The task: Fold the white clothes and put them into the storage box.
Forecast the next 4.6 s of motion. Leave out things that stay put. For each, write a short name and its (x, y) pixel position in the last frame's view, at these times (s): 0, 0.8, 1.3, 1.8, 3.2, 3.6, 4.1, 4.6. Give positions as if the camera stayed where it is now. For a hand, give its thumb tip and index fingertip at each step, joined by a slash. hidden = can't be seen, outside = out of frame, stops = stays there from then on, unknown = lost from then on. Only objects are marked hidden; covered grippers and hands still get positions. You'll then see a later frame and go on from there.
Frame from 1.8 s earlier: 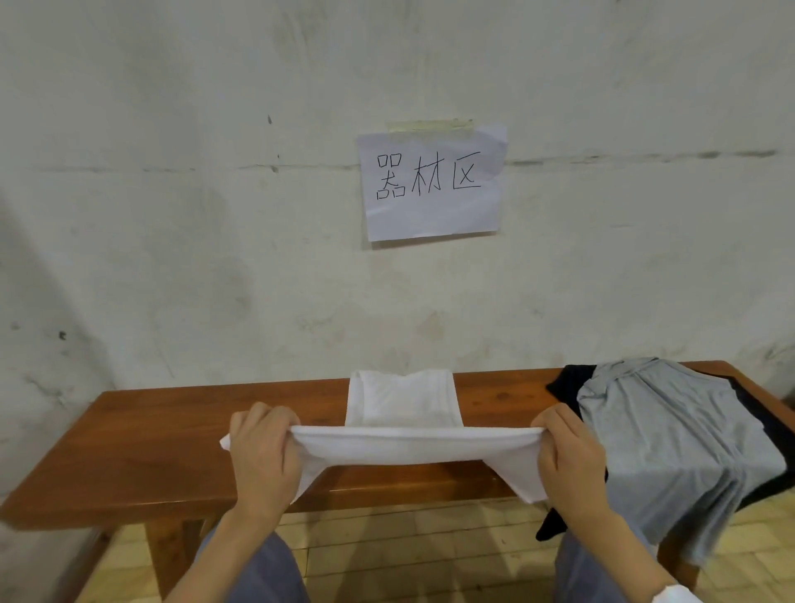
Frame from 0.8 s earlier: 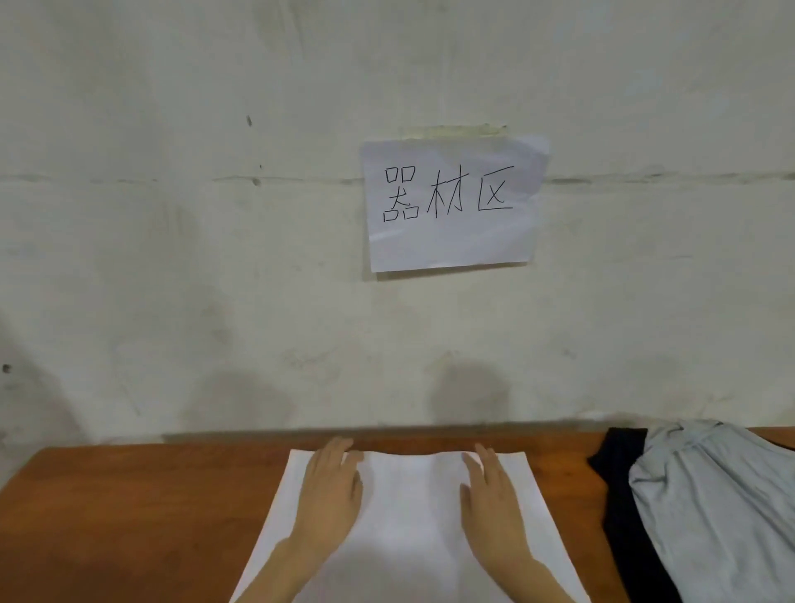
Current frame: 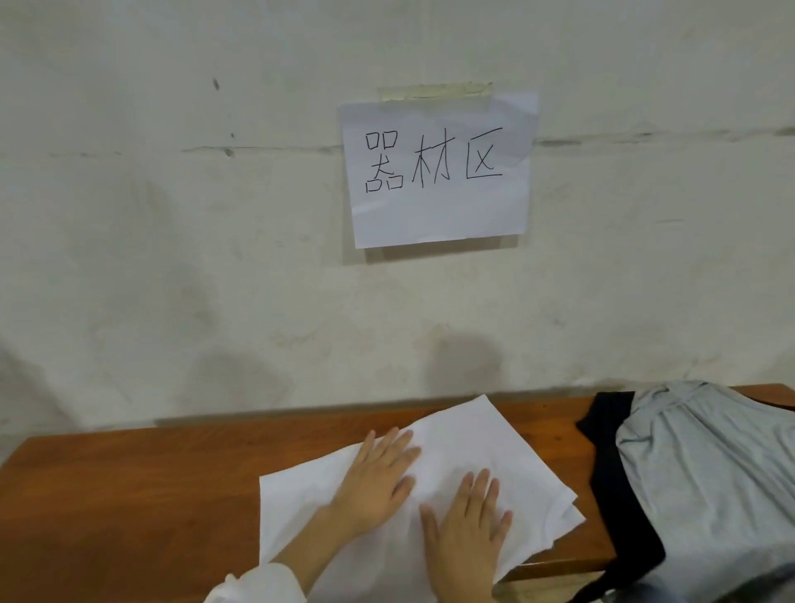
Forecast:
white tank top: (416, 504) (425, 515) (408, 538) (415, 569) (422, 506) (425, 508) (417, 488) (417, 486)
left hand: (402, 484)/(404, 469) (403, 499)/(410, 463) (393, 602)/(379, 544) (396, 555)/(388, 535) (363, 453)/(360, 432) (360, 459)/(362, 455) (343, 424)/(350, 417) (405, 490)/(397, 477)
right hand: (421, 482)/(444, 497) (462, 520)/(468, 461) (453, 590)/(443, 510) (461, 542)/(462, 541) (472, 448)/(464, 424) (446, 442)/(454, 424) (447, 403)/(450, 394) (435, 478)/(441, 481)

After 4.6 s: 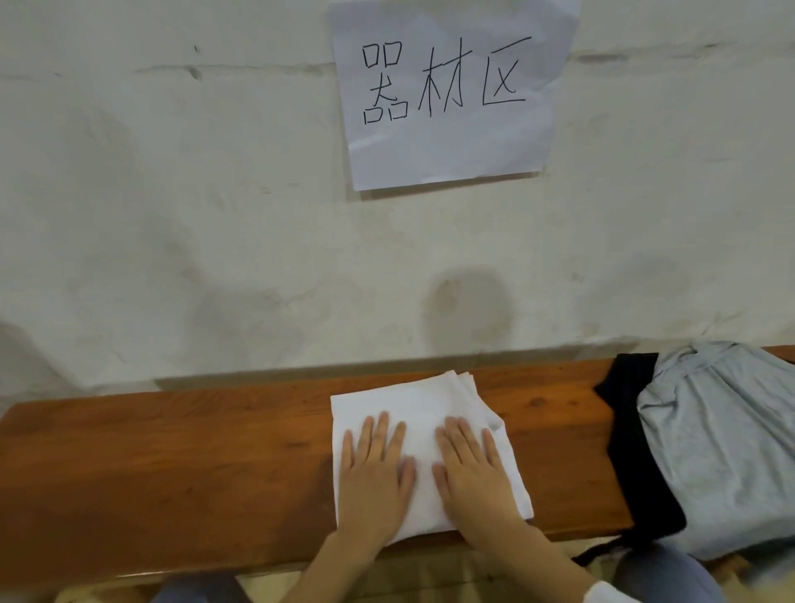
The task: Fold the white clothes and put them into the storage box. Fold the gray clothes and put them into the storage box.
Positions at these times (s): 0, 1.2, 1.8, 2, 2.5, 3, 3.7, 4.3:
white tank top: (422, 454) (425, 462) (596, 515) outside outside outside outside outside
left hand: (410, 458)/(402, 443) (380, 483)/(355, 474) (535, 489)/(572, 500) (738, 556)/(771, 558) outside outside outside outside
right hand: (442, 447)/(447, 447) (487, 469)/(503, 462) (692, 516)/(660, 479) outside outside outside outside outside

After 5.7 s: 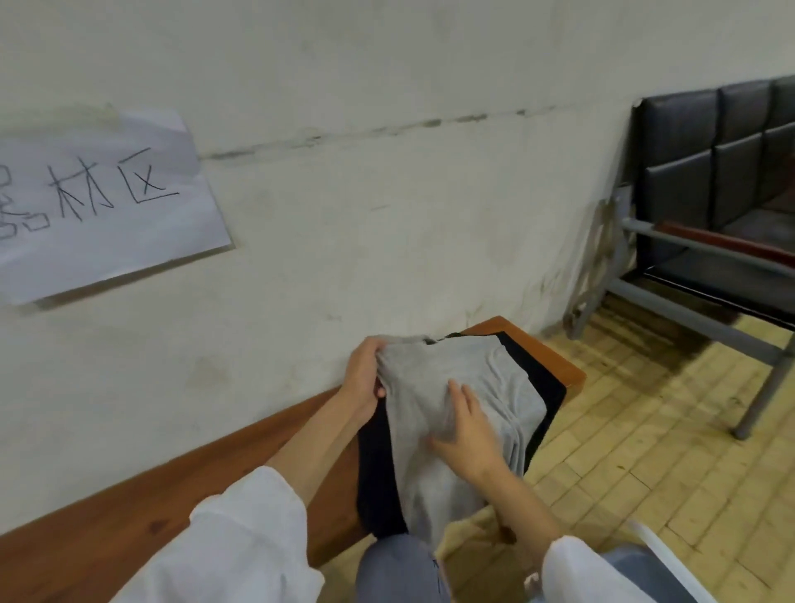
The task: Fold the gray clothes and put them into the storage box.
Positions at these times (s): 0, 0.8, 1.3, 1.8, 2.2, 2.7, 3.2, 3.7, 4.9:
gray tank top: (450, 416) (235, 530) (224, 533) (214, 564) (186, 596) (163, 580) (193, 558) (178, 573) (195, 563)
left hand: (388, 347)/(400, 349) outside outside/(239, 563) (162, 567)/(151, 575) (60, 558)/(13, 551) (23, 485)/(11, 488) (122, 555)/(126, 552) (33, 568)/(7, 547) (66, 587)/(82, 546)
right hand: (424, 433)/(452, 377) (37, 593)/(64, 577) (281, 500)/(307, 491) (240, 532)/(243, 537) (216, 503)/(234, 507) (161, 480)/(166, 488) (146, 538)/(214, 468) (238, 485)/(246, 470) (165, 527)/(185, 479)

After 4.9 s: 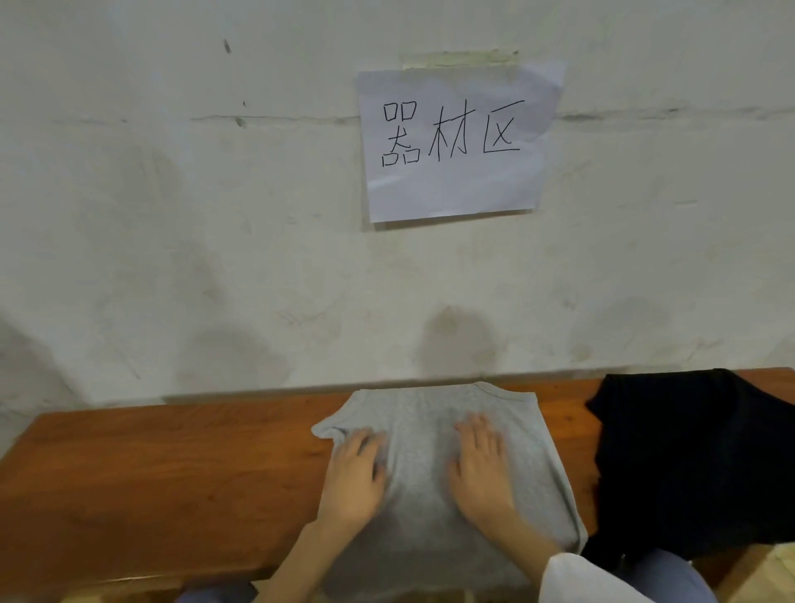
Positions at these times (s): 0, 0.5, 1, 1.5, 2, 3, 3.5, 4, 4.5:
gray tank top: (437, 482) (436, 488) (433, 501) (427, 509) (400, 489) (407, 499) (404, 498) (400, 483) (394, 482)
left hand: (378, 459)/(379, 432) (340, 467)/(315, 469) (339, 566)/(330, 563) (337, 479)/(331, 438) (322, 438)/(286, 427) (362, 468)/(345, 429) (399, 542)/(396, 528) outside outside
right hand: (449, 448)/(460, 413) (359, 477)/(362, 438) (351, 490)/(349, 446) (426, 458)/(438, 420) (422, 482)/(448, 436) (574, 505)/(575, 488) (550, 579)/(534, 563) (509, 584)/(525, 543) (506, 584)/(516, 583)

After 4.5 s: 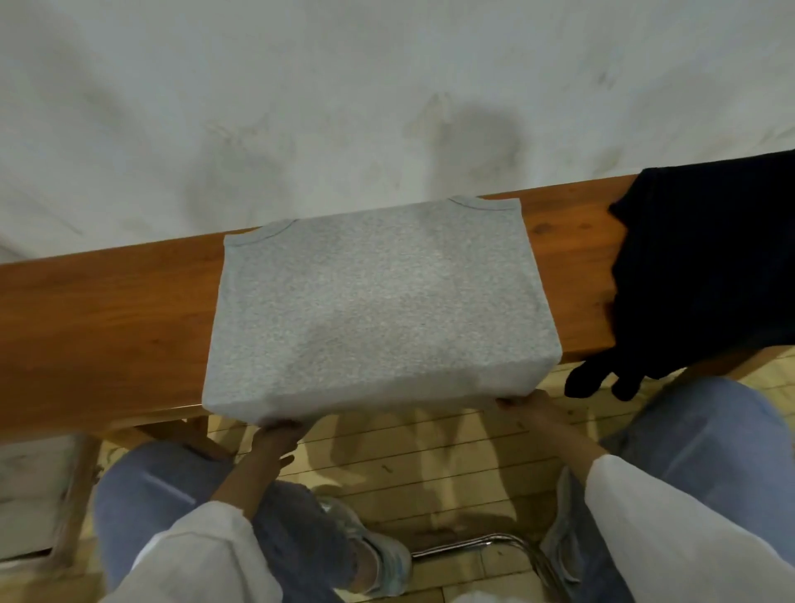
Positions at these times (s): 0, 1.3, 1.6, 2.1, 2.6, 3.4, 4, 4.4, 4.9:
gray tank top: (379, 317) (379, 331) (372, 330) (384, 298) (386, 294) (387, 300) (390, 301) (381, 310) (399, 389)
left hand: (304, 433)/(298, 432) (177, 317)/(188, 363) (178, 274)/(191, 309) (254, 249)/(237, 234) (222, 319)/(230, 309) (234, 325)/(223, 318) (319, 387)/(322, 359) (275, 366)/(289, 371) (236, 406)/(238, 426)
right hand: (496, 399)/(507, 398) (538, 305)/(534, 298) (558, 244)/(553, 255) (496, 238)/(510, 209) (468, 275)/(482, 228) (421, 314)/(429, 257) (513, 379)/(508, 345) (534, 357)/(523, 349) (638, 357)/(609, 380)

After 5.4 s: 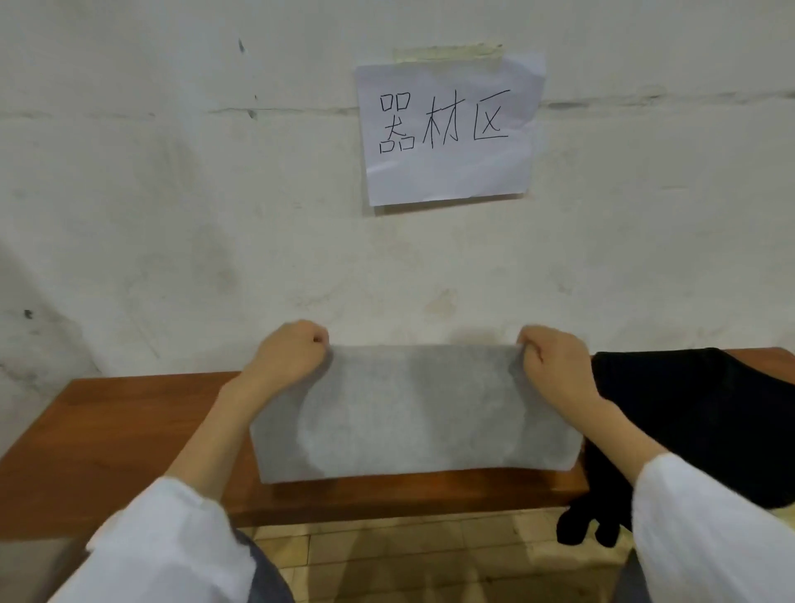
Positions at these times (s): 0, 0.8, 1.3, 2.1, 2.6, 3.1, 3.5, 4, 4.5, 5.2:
gray tank top: (420, 413) (423, 444) (411, 445) (416, 462) (424, 477) (419, 368) (420, 436) (422, 436) (410, 424) (409, 426)
left hand: (317, 347)/(324, 359) (406, 436)/(401, 415) (397, 459)/(389, 441) (404, 513)/(394, 475) (399, 430)/(374, 432) (374, 396)/(399, 375) (407, 466)/(407, 442) (360, 386)/(357, 394) (386, 389)/(377, 375) (415, 436)/(399, 404)
right hand: (532, 340)/(521, 353) (462, 433)/(465, 389) (409, 452)/(427, 409) (457, 505)/(459, 469) (470, 412)/(469, 405) (491, 395)/(473, 385) (497, 429)/(483, 420) (473, 378)/(473, 382) (435, 377)/(437, 363) (437, 424)/(444, 398)

